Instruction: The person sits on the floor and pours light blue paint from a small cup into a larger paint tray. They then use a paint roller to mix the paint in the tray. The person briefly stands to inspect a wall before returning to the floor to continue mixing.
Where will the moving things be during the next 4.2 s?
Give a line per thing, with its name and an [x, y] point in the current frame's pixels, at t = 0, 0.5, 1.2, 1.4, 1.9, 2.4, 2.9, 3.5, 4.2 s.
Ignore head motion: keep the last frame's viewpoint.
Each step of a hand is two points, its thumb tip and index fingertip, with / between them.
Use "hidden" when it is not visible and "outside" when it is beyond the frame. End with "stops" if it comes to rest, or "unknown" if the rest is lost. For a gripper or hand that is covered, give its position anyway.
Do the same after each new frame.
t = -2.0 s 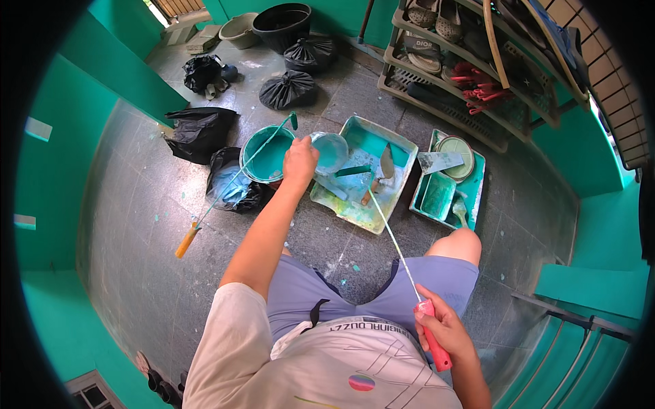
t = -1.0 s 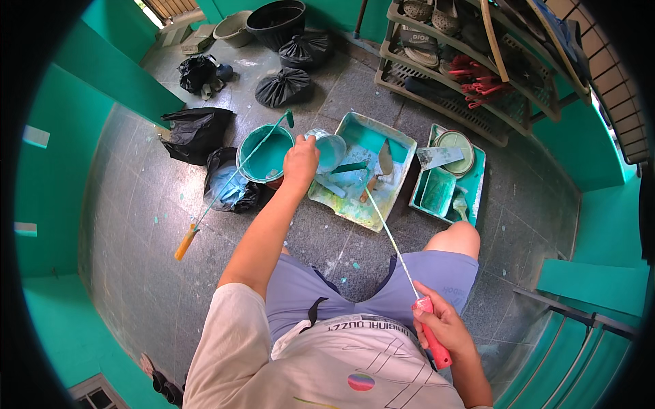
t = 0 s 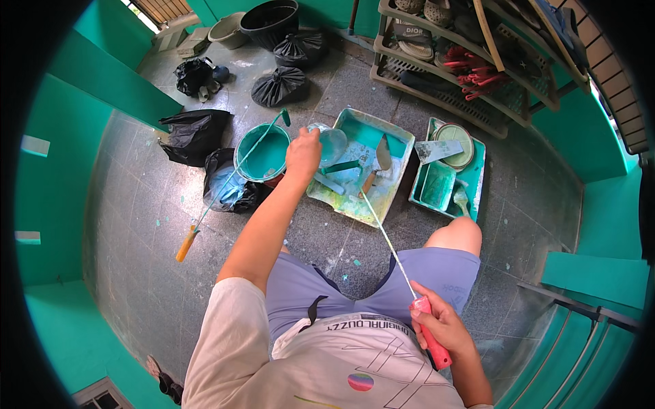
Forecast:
small translucent plastic paint cup: [330, 146] [346, 141] [303, 143] [253, 166] [212, 250] [230, 274] [236, 275] stops
paint roller with pink-red handle: [396, 255] [396, 256] [390, 244] [390, 233] [389, 239] [383, 234] [387, 229] [384, 231] [394, 240]
left hand: [316, 143]/[313, 138] [335, 141]/[333, 135] [284, 145]/[279, 148] [232, 176]/[230, 182] [201, 267]/[202, 269] [225, 287]/[227, 289] [234, 288]/[236, 290] stops
right hand: [414, 315]/[413, 287] [415, 316]/[413, 288] [411, 288]/[406, 270] [411, 269]/[406, 256] [412, 278]/[410, 265] [405, 268]/[402, 256] [402, 276]/[406, 253] [405, 281]/[405, 258] [420, 283]/[432, 258]

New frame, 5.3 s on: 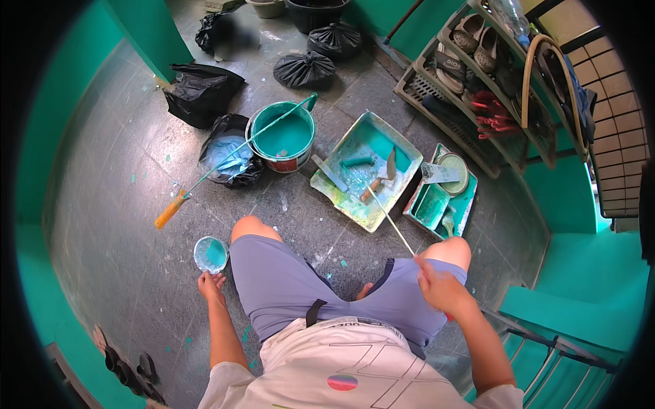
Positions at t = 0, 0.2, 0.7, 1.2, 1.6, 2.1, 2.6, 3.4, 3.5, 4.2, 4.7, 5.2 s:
small translucent plastic paint cup: [211, 255] [209, 253] [212, 254] [202, 247] [226, 206] [324, 152] [343, 144] [357, 140] [358, 140] [358, 139] [357, 140] [351, 140]
paint roller with pink-red handle: [402, 238] [405, 249] [402, 233] [406, 243] [409, 245] [407, 256] [403, 259] [406, 261] [406, 262] [411, 261] stops
left hand: [205, 270]/[207, 271] [205, 270]/[207, 271] [208, 268]/[208, 270] [196, 263]/[196, 265] [208, 222]/[208, 223] [304, 156]/[297, 158] [327, 139]/[323, 133] [344, 135]/[341, 129] [346, 135]/[344, 128] [347, 135]/[345, 128] [344, 136]/[342, 129] [339, 135]/[336, 128]
right hand: [421, 277]/[420, 259] [423, 284]/[421, 265] [418, 271]/[417, 254] [422, 279]/[419, 260] [423, 279]/[422, 262] [424, 296]/[424, 278] [420, 303]/[420, 285] [425, 310]/[425, 290] [425, 311]/[425, 291] stops

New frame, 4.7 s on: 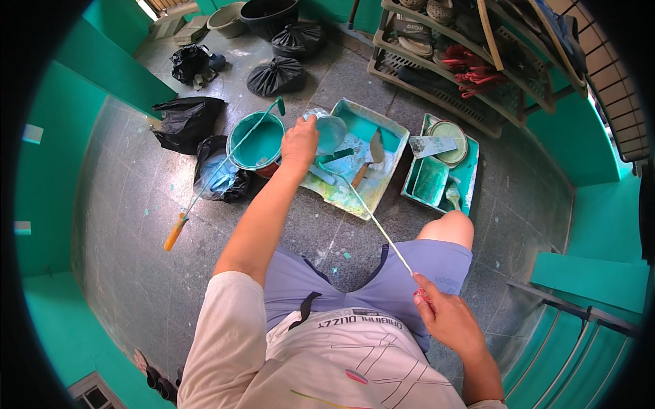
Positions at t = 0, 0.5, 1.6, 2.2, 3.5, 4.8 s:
small translucent plastic paint cup: [327, 132] [322, 133] [340, 129] [275, 134] [278, 203] [287, 208]
paint roller with pink-red handle: [393, 245] [395, 246] [390, 249] [382, 229] [385, 221] [395, 231]
left hand: [313, 131]/[310, 125] [308, 131]/[305, 126] [326, 126]/[323, 119] [254, 141]/[250, 142] [262, 215]/[261, 218] [273, 219]/[272, 221]
right hand: [421, 300]/[420, 278] [420, 299]/[421, 277] [419, 304]/[419, 279] [406, 266]/[397, 260] [408, 265]/[407, 247] [413, 273]/[414, 252]

